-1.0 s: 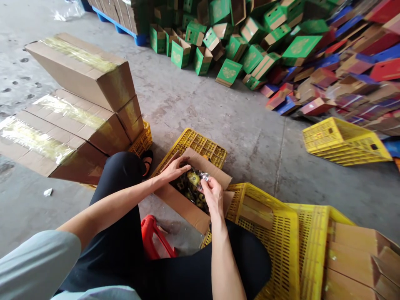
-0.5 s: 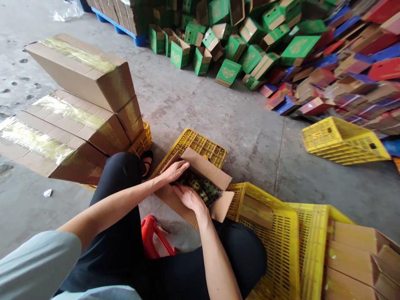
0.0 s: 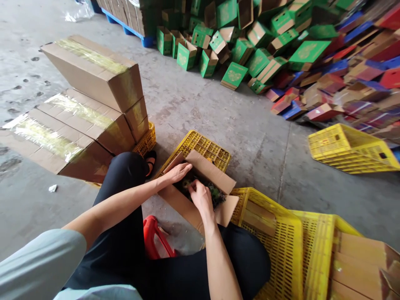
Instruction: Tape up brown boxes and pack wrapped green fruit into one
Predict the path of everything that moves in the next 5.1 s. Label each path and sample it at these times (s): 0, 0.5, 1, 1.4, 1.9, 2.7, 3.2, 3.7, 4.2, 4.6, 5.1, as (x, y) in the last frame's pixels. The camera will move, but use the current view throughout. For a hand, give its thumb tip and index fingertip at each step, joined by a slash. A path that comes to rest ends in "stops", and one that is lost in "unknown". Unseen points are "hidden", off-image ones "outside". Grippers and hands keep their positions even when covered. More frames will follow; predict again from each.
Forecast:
plastic-wrapped green fruit: (191, 181) (197, 181) (196, 181) (193, 183) (193, 185) (200, 182) (191, 180) (190, 179) (189, 179) (189, 179) (196, 178)
left hand: (193, 164)/(193, 171) (197, 173)/(195, 167) (195, 187)/(198, 175) (188, 179)/(194, 172) (185, 183)/(185, 184) (182, 180)/(185, 180) (182, 175)/(184, 175) (180, 182)/(180, 181) (180, 181)/(180, 180) (182, 181)/(182, 182) (194, 177)/(194, 173)
right hand: (190, 186)/(189, 187) (207, 185)/(206, 182) (204, 183)/(204, 176) (199, 187)/(196, 180) (196, 189)/(194, 183) (206, 182)/(203, 181) (184, 188)/(180, 192) (189, 187)/(190, 187) (189, 191)/(188, 189) (196, 190)/(195, 193) (208, 177)/(203, 179)

